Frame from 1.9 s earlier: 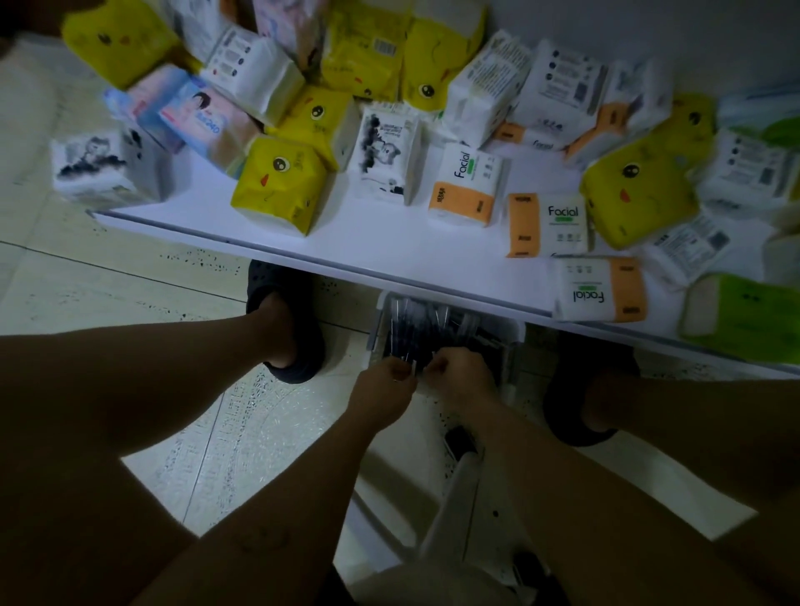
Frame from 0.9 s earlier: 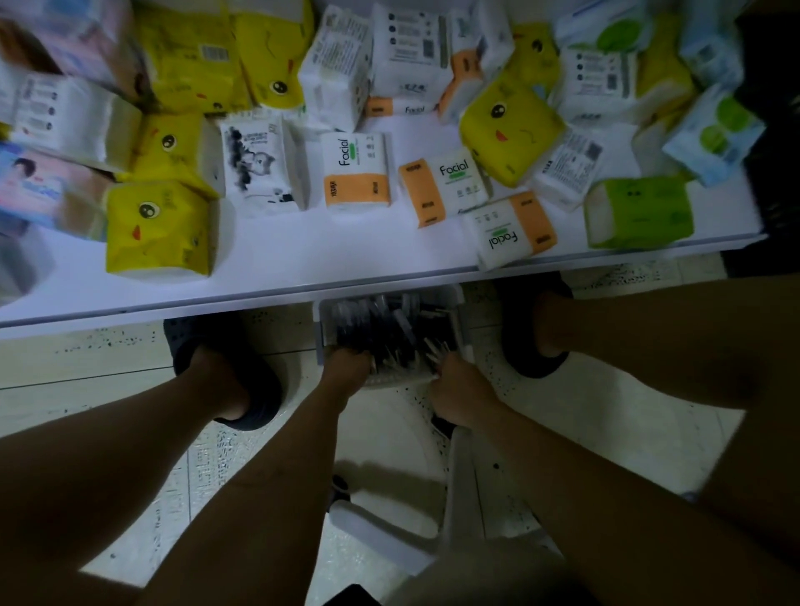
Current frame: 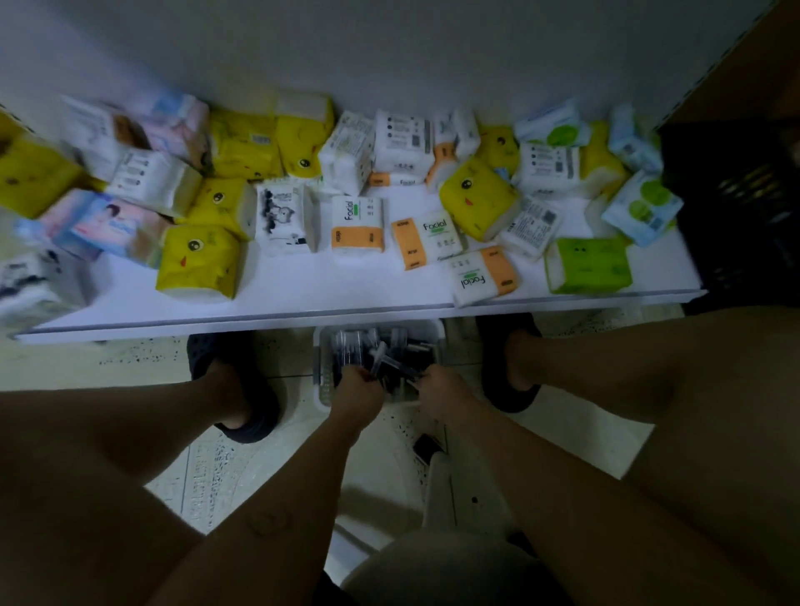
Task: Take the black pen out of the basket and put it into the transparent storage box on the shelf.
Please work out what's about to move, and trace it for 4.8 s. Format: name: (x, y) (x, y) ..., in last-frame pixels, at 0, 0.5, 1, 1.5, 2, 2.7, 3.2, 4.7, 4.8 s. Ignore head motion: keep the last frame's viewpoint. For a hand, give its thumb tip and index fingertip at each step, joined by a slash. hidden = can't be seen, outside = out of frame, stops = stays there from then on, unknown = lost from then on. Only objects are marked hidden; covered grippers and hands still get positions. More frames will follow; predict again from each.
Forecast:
black pen with clear cap: (400, 367) (359, 295) (335, 28) hidden hidden hidden hidden hidden hidden
black pen with clear cap: (376, 362) (319, 292) (246, 9) hidden hidden hidden hidden hidden hidden
left hand: (373, 387)/(371, 376) (312, 297)/(324, 298) outside/(275, 15) unknown
right hand: (424, 382)/(424, 391) (387, 318)/(360, 327) (376, 48)/(315, 48) unknown

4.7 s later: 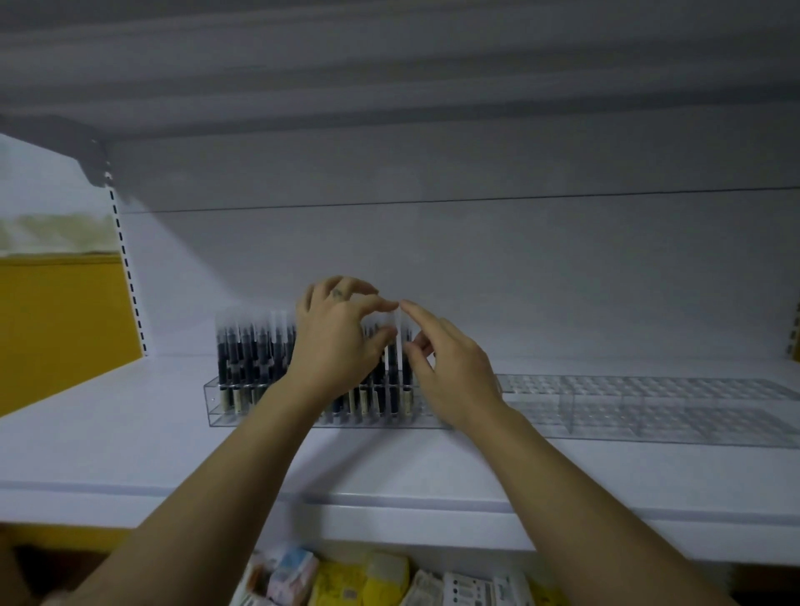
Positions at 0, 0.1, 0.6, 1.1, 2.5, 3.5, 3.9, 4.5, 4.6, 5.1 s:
left hand: (394, 322)/(394, 299) (394, 325)/(394, 300) (392, 382)/(390, 323) (411, 588)/(403, 515) outside outside outside outside outside outside
right hand: (406, 339)/(404, 294) (403, 342)/(403, 293) (401, 375)/(424, 307) (431, 559)/(432, 496) outside outside outside outside outside outside

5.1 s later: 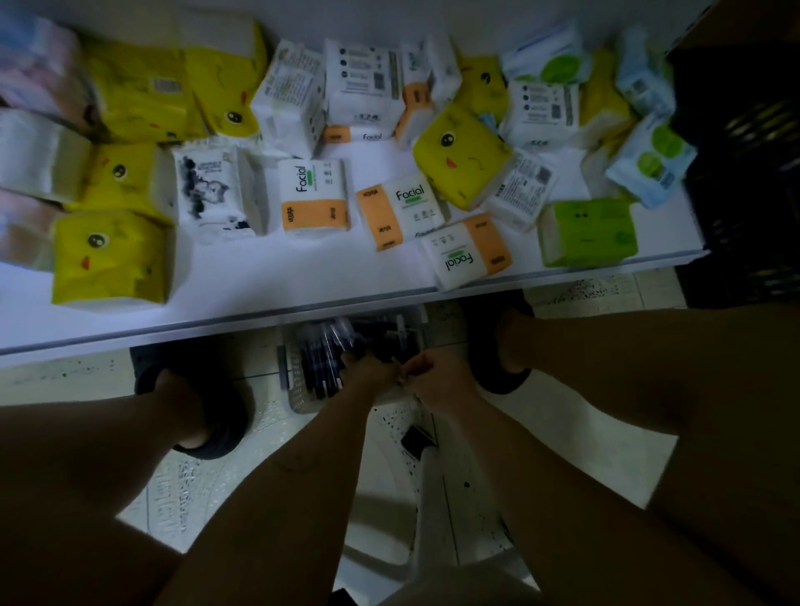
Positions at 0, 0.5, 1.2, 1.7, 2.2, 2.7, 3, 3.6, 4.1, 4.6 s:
black pen with clear cap: (402, 372) (399, 369) (404, 340) (398, 272) hidden hidden hidden hidden hidden hidden
black pen with clear cap: hidden (374, 364) (356, 343) (341, 264) hidden hidden hidden hidden hidden hidden
left hand: (401, 369)/(383, 358) (378, 361)/(371, 355) (349, 361)/(365, 363) (339, 302)/(344, 289) unknown
right hand: (409, 383)/(403, 375) (412, 389)/(404, 383) (406, 395)/(395, 378) (391, 311)/(404, 339) unknown

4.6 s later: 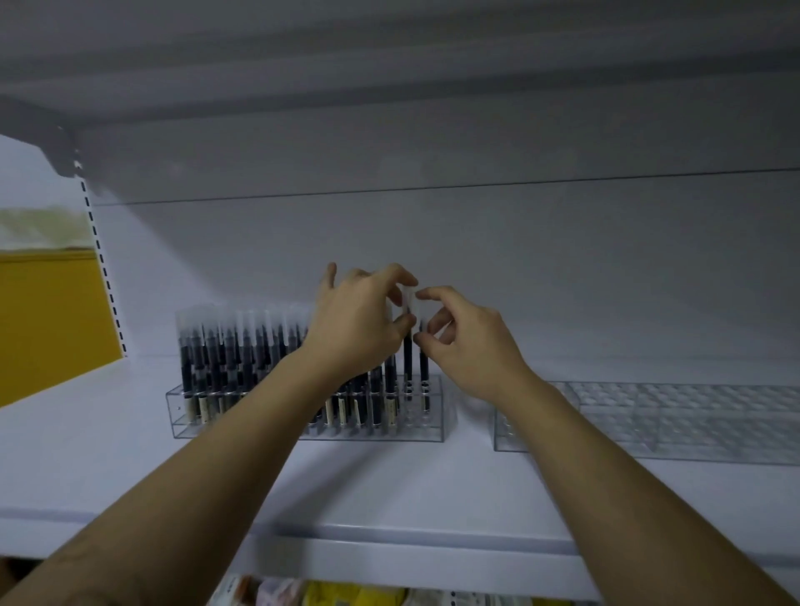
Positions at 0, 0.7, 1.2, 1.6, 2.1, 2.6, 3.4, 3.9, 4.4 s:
left hand: (414, 307)/(413, 273) (414, 318)/(409, 288) (422, 365)/(419, 288) outside/(370, 494) outside outside outside outside outside
right hand: (414, 328)/(413, 290) (417, 331)/(415, 284) (421, 378)/(432, 292) outside/(401, 485) outside outside outside outside outside

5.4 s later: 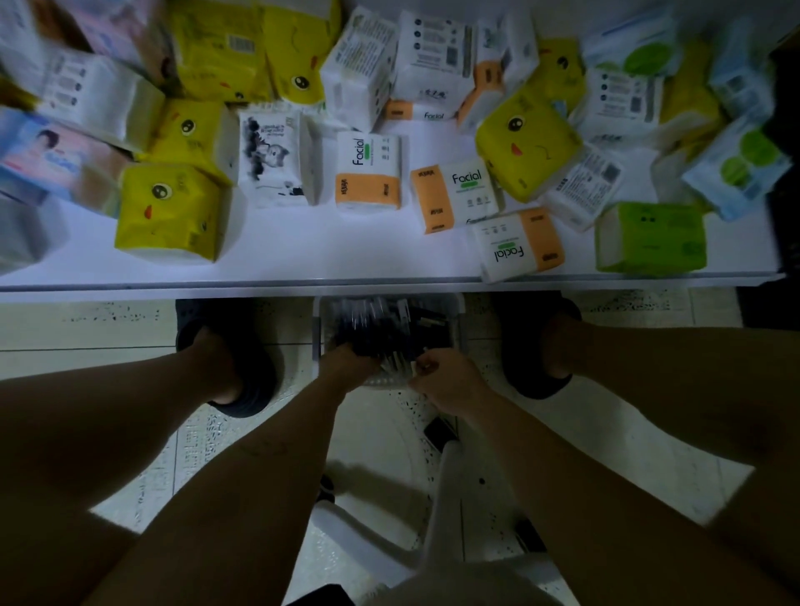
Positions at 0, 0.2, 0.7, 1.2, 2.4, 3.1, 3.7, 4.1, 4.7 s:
black pen with clear cap: (415, 369) (416, 369) (432, 364) (435, 316) hidden hidden hidden hidden hidden
black pen with clear cap: hidden hidden (398, 358) (409, 319) hidden hidden hidden hidden hidden
left hand: (382, 360)/(373, 353) (384, 355)/(371, 358) (394, 367)/(395, 349) (407, 334)/(419, 330) unknown
right hand: (414, 381)/(418, 381) (416, 383)/(421, 385) (435, 379)/(443, 383) (432, 346)/(432, 367) unknown

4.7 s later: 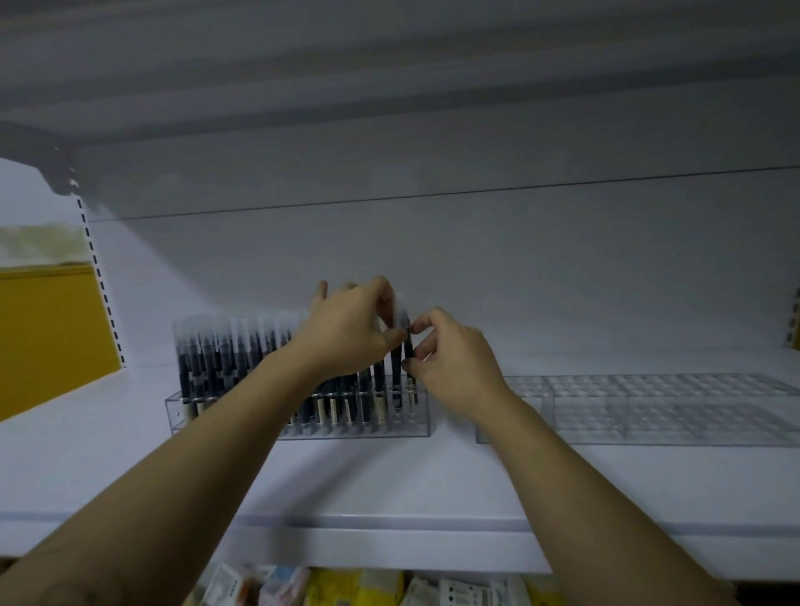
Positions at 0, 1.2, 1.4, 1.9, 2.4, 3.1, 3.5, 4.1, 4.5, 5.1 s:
left hand: (407, 324)/(393, 305) (410, 343)/(392, 315) (407, 335)/(399, 295) (393, 389)/(391, 315) outside outside outside outside outside outside
right hand: (407, 356)/(410, 328) (403, 364)/(414, 338) (407, 359)/(419, 328) (396, 396)/(405, 329) outside outside outside outside outside outside

